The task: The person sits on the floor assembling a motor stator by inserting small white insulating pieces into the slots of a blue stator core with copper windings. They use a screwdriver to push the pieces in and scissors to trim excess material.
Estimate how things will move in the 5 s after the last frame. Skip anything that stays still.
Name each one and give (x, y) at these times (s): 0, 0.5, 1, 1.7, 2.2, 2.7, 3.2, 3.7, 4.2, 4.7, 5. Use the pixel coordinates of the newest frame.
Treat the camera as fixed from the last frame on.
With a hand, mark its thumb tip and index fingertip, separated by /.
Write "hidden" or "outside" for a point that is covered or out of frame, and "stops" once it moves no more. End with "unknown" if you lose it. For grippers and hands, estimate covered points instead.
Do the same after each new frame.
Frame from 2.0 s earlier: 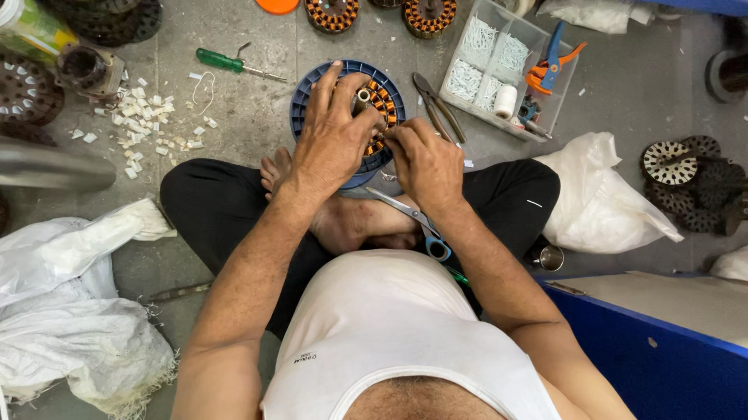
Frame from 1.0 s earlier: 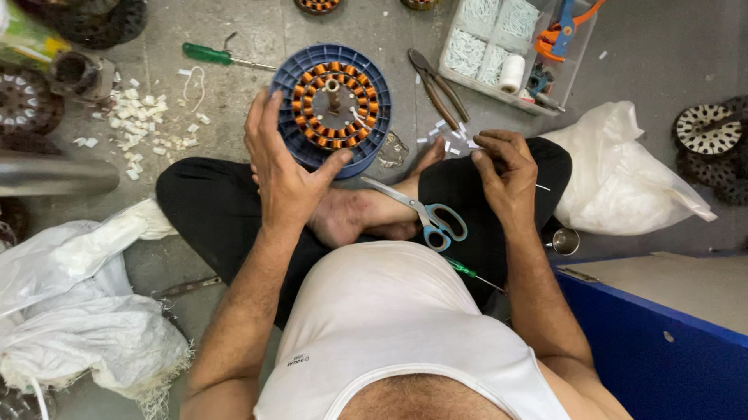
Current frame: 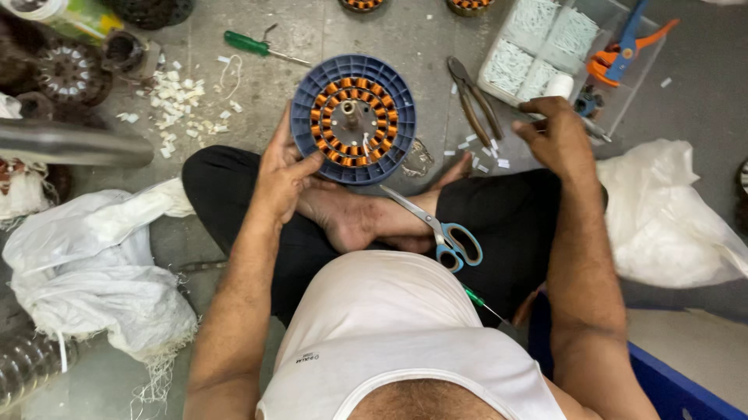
blue-handled scissors: (436, 225) (436, 225) (436, 225) (436, 225) (436, 225) (436, 225) (442, 207) (459, 204) (441, 222) stops
thin white insulating sleeve: hidden hidden hidden hidden hidden (458, 227) (423, 201) (410, 187) (423, 179) (424, 181) (415, 181)
left hand: (320, 156)/(291, 102) (330, 160)/(302, 108) (320, 170)/(293, 117) (325, 161)/(292, 109) (319, 159)/(291, 138) (440, 224)/(450, 202) (410, 196)/(411, 192) (404, 191)/(394, 166) (422, 187)/(401, 151) (422, 191)/(400, 160) (413, 189)/(392, 159)
right hand: (514, 125)/(523, 105) (583, 59)/(596, 43) (572, 62)/(591, 46) (592, 21)/(593, 23) (595, 31)/(592, 32) (463, 215)/(473, 195) (456, 233)/(460, 215) (464, 239)/(465, 204) (435, 292)/(428, 210) (423, 284)/(427, 208) (415, 275)/(430, 204)

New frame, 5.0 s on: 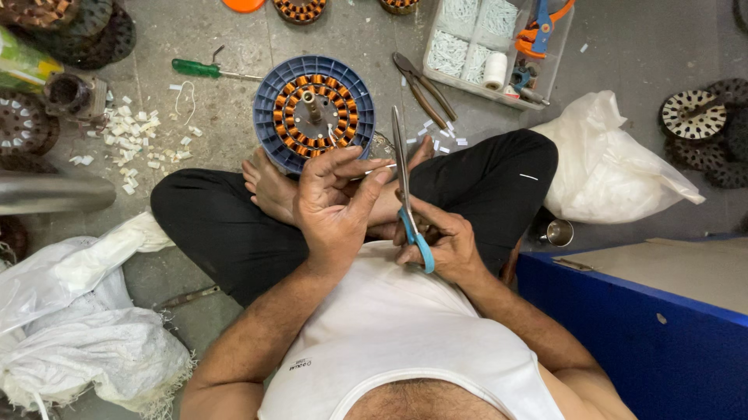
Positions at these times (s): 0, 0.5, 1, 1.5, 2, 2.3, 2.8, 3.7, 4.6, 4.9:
blue-handled scissors: (407, 203) (427, 212) (432, 228) stops
thin white insulating sleeve: (380, 169) (325, 175) (357, 186) (370, 157) (367, 140) (344, 112) (330, 112) (332, 114) (328, 118) hidden
left hand: (380, 178)/(354, 152) (333, 185)/(309, 161) (359, 193)/(345, 184) (331, 137)/(317, 134) (336, 141)/(329, 131) (338, 139)/(332, 131) (337, 137)/(329, 131) (336, 137)/(327, 132) (334, 141)/(320, 130) (319, 138)/(321, 122)
right hand: (399, 262)/(402, 193) (459, 244)/(431, 209) (364, 194)/(360, 180) (370, 167)/(373, 148) (370, 145)/(372, 127) (349, 120)/(351, 97) (336, 117)/(339, 98) (338, 121)/(342, 105) (335, 127)/(342, 52) (336, 132)/(351, 48)

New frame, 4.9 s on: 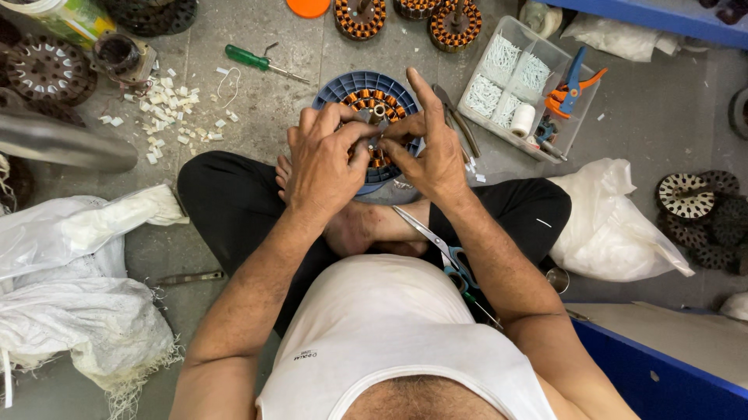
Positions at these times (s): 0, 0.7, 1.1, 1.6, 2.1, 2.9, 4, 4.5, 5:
left hand: (366, 147)/(371, 133) (375, 140)/(373, 131) (374, 137)/(369, 127) (373, 138)/(369, 128) (375, 136)/(369, 129) (384, 139)/(373, 140) (393, 147)/(387, 142) (364, 124)/(357, 128) (388, 185)/(375, 165)
right hand: (382, 144)/(419, 73) (378, 153)/(396, 80) (378, 156)/(397, 79) (386, 152)/(400, 67) (398, 144)/(436, 75) (504, 163)/(548, 123) (501, 167)/(524, 132) (542, 95)/(552, 78) (521, 57)/(520, 45)

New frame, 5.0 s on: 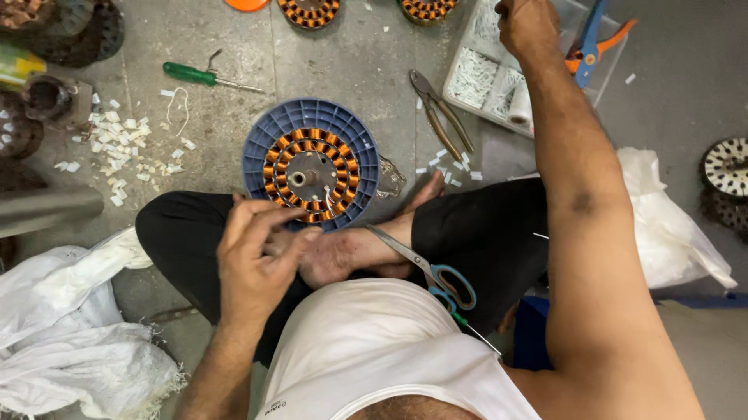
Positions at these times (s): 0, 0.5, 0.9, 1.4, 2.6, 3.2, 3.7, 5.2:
thin white insulating sleeve: hidden hidden hidden (505, 20) (297, 185) (293, 189) (288, 194) (284, 198)
left hand: (315, 234)/(296, 214) (317, 216)/(308, 202) (305, 211)/(302, 201) (305, 211)/(301, 200) (297, 210)/(291, 198) (297, 209)/(289, 198) (297, 205)/(290, 190) (294, 208)/(289, 175)
right hand: (502, 23)/(501, 8) (513, 26)/(510, 11) (520, 17)/outside (518, 4)/outside (303, 196)/(302, 165) (299, 197)/(294, 162) (295, 200)/(292, 153) (294, 200)/(291, 137)

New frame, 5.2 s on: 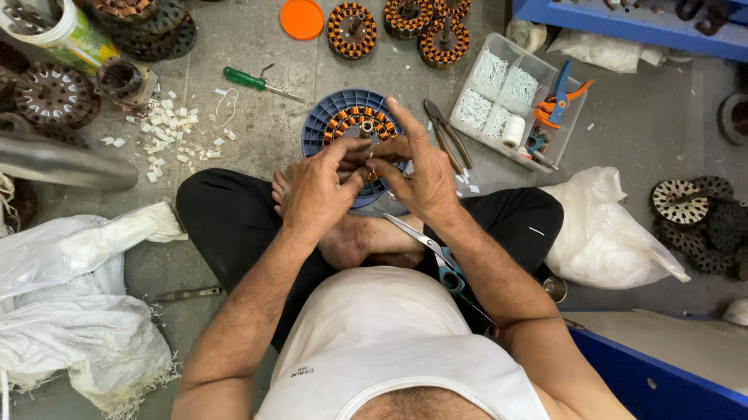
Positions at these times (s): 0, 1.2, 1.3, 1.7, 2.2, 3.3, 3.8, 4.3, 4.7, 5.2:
left hand: (366, 174)/(367, 144) (373, 164)/(372, 152) (374, 162)/(371, 154) (369, 154)/(364, 147) (369, 153)/(365, 146) (349, 128)/(349, 126) (351, 128)/(351, 127) (302, 110)/(297, 112) (295, 177)/(287, 169) (319, 204)/(310, 188)
right hand: (372, 164)/(395, 99) (378, 168)/(400, 104) (378, 170)/(396, 104) (371, 179)/(383, 112) (367, 179)/(377, 113) (365, 194)/(368, 167) (367, 194)/(369, 168) (456, 205)/(474, 181) (554, 219)/(568, 206) (522, 229)/(536, 209)

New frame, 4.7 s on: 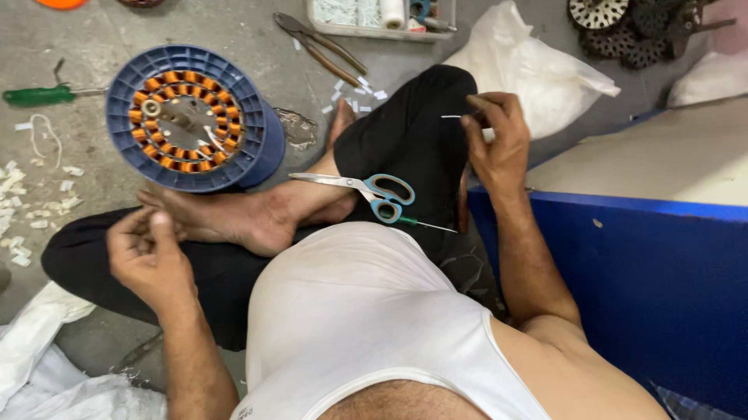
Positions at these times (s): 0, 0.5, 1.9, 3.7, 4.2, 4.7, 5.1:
copper-wound stator: (186, 121) (186, 121) (208, 154) hidden hidden hidden hidden
copper-wound stator: hidden hidden hidden hidden hidden outside (174, 93)
left hand: (164, 213)/(151, 209) (222, 218)/(201, 207) (166, 154)/(158, 151) (171, 106)/(155, 110) (171, 103)/(154, 110) (169, 106)/(154, 113) (114, 117)/(131, 116)
right hand: (463, 117)/(470, 96) (444, 137)/(449, 109) (210, 174)/(171, 130) unknown

